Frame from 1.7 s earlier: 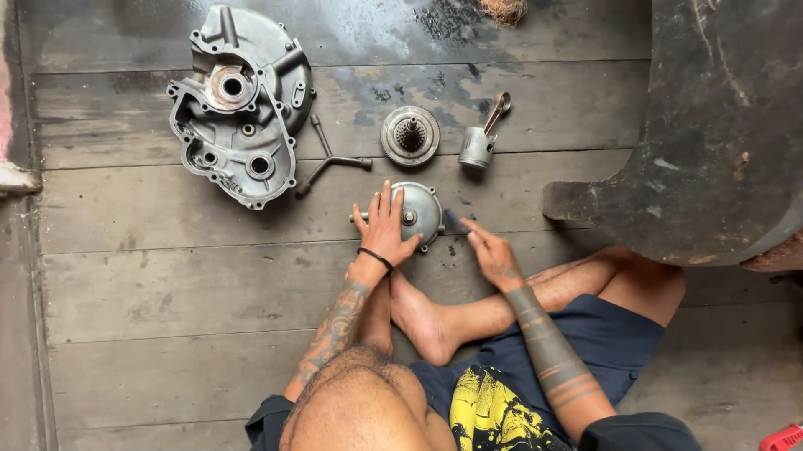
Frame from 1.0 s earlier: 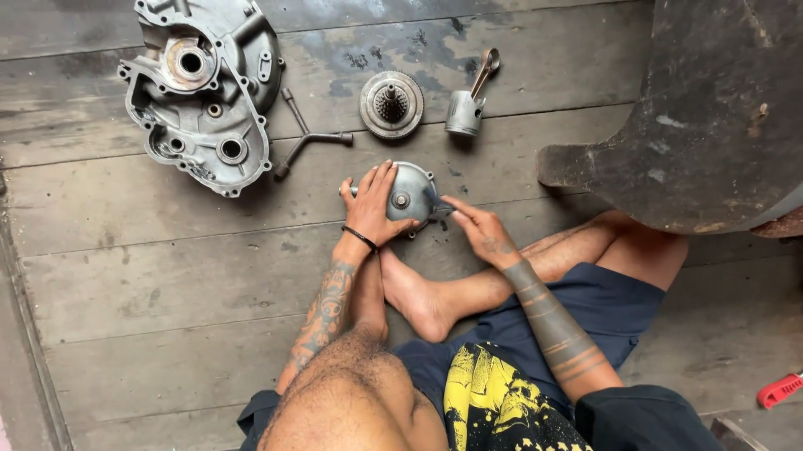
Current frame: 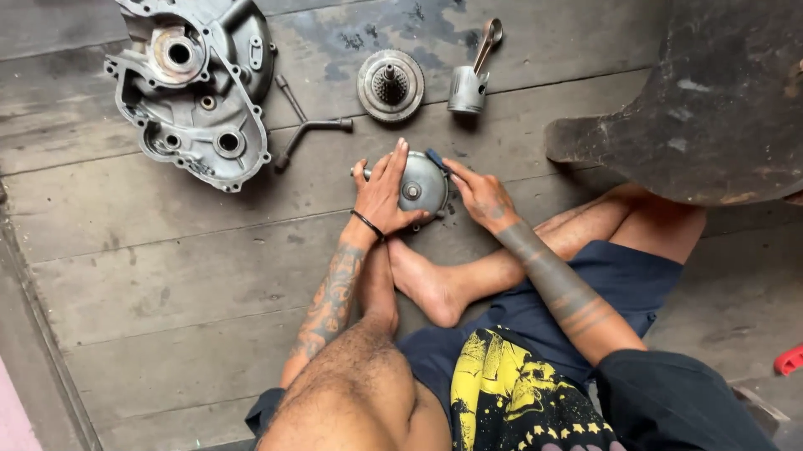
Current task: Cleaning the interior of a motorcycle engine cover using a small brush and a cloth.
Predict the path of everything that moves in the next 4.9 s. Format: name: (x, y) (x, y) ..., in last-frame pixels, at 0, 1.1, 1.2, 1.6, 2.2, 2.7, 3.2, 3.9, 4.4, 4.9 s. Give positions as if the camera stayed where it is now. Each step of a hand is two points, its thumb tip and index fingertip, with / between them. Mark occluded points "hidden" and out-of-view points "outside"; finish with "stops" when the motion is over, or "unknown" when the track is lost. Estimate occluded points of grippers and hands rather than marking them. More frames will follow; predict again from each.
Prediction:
round silver engine cover: (413, 188) (413, 191) (416, 191) (422, 192) (425, 196) (424, 198) (449, 208) (434, 220) (431, 203) (431, 197)
small dark blue brush: (447, 169) (416, 153) (428, 155) (425, 158) (438, 169) (429, 163) (479, 188) (488, 192) (499, 182) (485, 183)
left hand: (428, 218)/(406, 146) (426, 211)/(382, 163) (425, 213)/(385, 163) (431, 214)/(398, 159) (429, 217)/(400, 161) (428, 219)/(400, 163) (444, 227)/(429, 169) (452, 230)/(431, 177) (437, 238)/(410, 179) (434, 232)/(409, 175)
right hand: (459, 181)/(445, 163) (433, 161)/(418, 152) (444, 161)/(429, 153) (441, 165)/(429, 155) (450, 177)/(440, 164) (437, 169)/(427, 160) (483, 196)/(476, 173) (497, 211)/(489, 186) (499, 204)/(491, 182) (489, 206)/(476, 179)

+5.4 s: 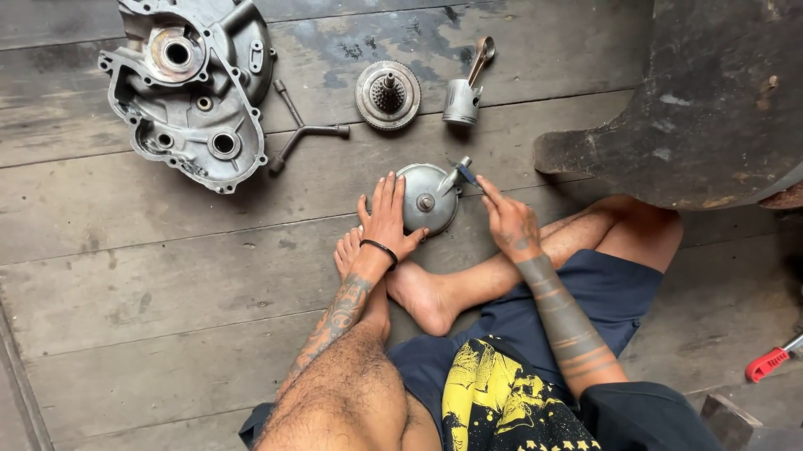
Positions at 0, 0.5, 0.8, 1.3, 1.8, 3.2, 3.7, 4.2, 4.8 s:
small dark blue brush: (478, 184) (464, 191) (482, 187) (495, 167) (498, 168) (485, 182) (465, 189) (484, 173) (478, 187)
right hand: (482, 208)/(470, 181) (471, 212)/(458, 190) (484, 205)/(475, 179) (503, 180)/(495, 159) (503, 179)/(494, 157) (490, 190)/(482, 183) (478, 185)/(470, 180) (490, 181)/(481, 178) (483, 191)/(477, 188)

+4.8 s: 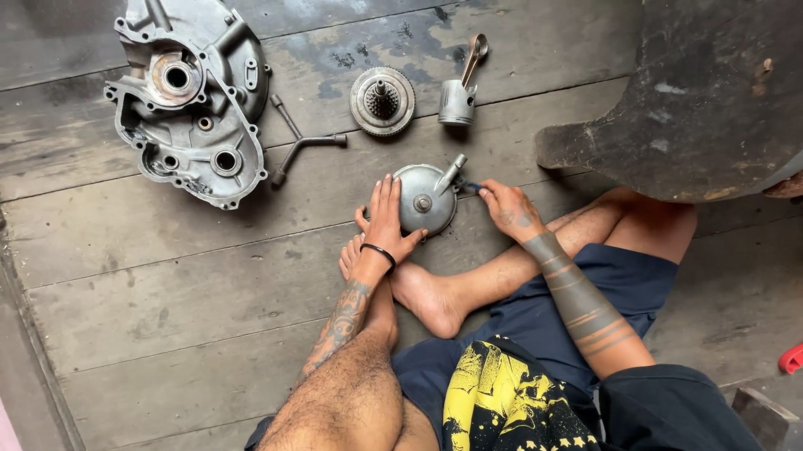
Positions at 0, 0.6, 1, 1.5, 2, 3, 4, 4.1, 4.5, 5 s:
round silver engine cover: (422, 200) (419, 201) (425, 202) (436, 211) (425, 206) (409, 199) stops
small dark blue brush: (479, 189) (485, 190) (459, 198) (475, 195) (486, 187) (445, 188) (459, 181) (444, 196) (443, 183) (432, 194)
left hand: (426, 234)/(397, 180) (427, 235)/(397, 184) (427, 240)/(404, 186) (417, 223)/(406, 183) (424, 223)/(411, 177) (409, 218)/(409, 178) stops
right hand: (484, 193)/(478, 190) (490, 200)/(483, 187) (469, 206)/(460, 191) (485, 200)/(477, 185) (491, 191)/(488, 186) (457, 191)/(450, 187) (464, 187)/(460, 185) (454, 197)/(451, 195) (446, 190)/(443, 192) (441, 202)/(440, 202)

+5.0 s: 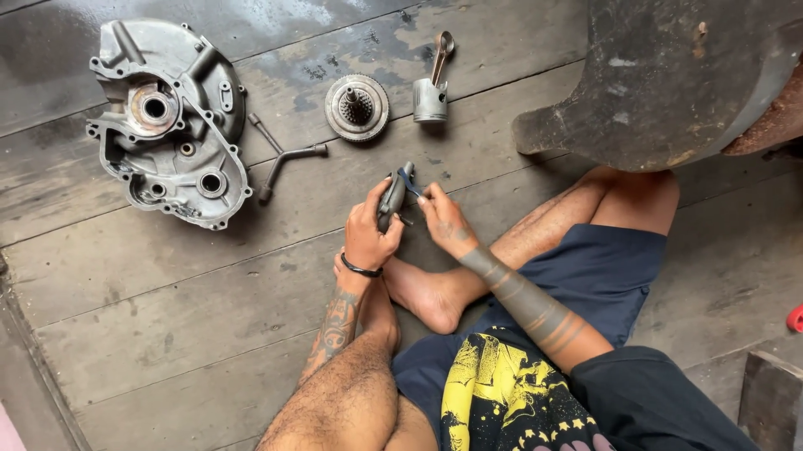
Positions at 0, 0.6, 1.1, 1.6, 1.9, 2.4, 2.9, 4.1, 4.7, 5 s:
round silver engine cover: (391, 202) (382, 194) (384, 193) (388, 196) (394, 200) (388, 213) (389, 212) (391, 216) (393, 203) (409, 198)
small dark blue brush: (415, 190) (422, 215) (413, 194) (413, 177) (441, 166) (442, 175) (435, 184) (434, 214) (412, 160) (390, 157)
left hand: (394, 221)/(389, 182) (387, 208)/(376, 170) (390, 209)/(379, 171) (391, 211)/(383, 174) (397, 216)/(390, 180) (409, 249)/(420, 215) (408, 249)/(419, 217) (387, 244)/(358, 197) (408, 249)/(373, 209) (427, 255)/(403, 215)
right hand: (425, 197)/(425, 197) (427, 219)/(425, 217) (421, 202)/(419, 205) (422, 183)/(421, 184) (445, 174)/(444, 172) (451, 177)/(447, 174) (452, 181)/(448, 180) (433, 226)/(436, 213) (419, 184)/(418, 175) (401, 169)/(402, 162)

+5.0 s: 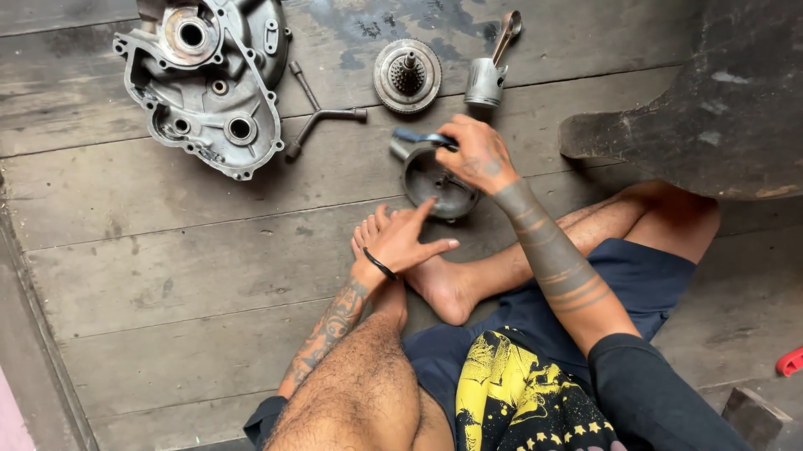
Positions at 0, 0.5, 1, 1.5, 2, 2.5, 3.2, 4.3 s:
round silver engine cover: (439, 183) (441, 188) (439, 189) (438, 182) (439, 167) stops
small dark blue brush: (429, 138) (505, 181) (582, 363) (491, 182) (468, 182) (472, 173) (479, 158) (476, 170)
left hand: (452, 244)/(429, 199) (393, 197)/(395, 150) (401, 191)/(414, 152) (411, 209)/(410, 159) (428, 207)/(410, 169) (429, 201)/(409, 161) stops
right hand: (438, 152)/(440, 145) (502, 196)/(498, 180) (559, 371)/(566, 346) (498, 198)/(490, 172) (477, 197)/(467, 182) (482, 187)/(471, 173) (490, 165)/(483, 158) (483, 178)/(477, 173)

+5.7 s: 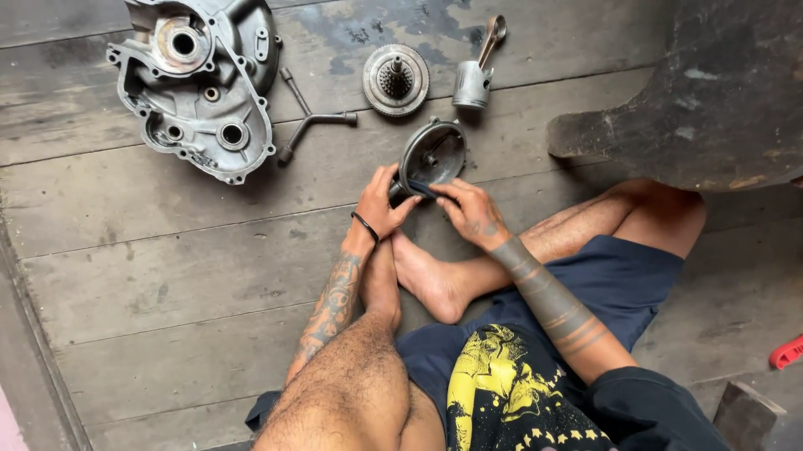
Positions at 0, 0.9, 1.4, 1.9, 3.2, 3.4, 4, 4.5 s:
round silver engine cover: (433, 158) (429, 155) (429, 154) (430, 155) (426, 151) (427, 151) (439, 173) (431, 172)
small dark blue brush: (432, 192) (467, 135) (452, 158) (447, 177) (446, 186) (485, 182) (521, 168) (522, 171)
left hand: (422, 202)/(405, 165) (420, 198)/(404, 167) (420, 197)/(404, 168) (420, 197)/(404, 168) (416, 195)/(398, 167) (417, 194)/(398, 163) (405, 193)/(417, 174) (397, 191)/(412, 176)
right hand: (444, 200)/(434, 187) (455, 144)/(450, 138) (458, 166)/(455, 154) (457, 181)/(451, 174) (452, 193)/(445, 182) (491, 190)/(486, 176) (524, 179)/(523, 164) (524, 179)/(523, 166)

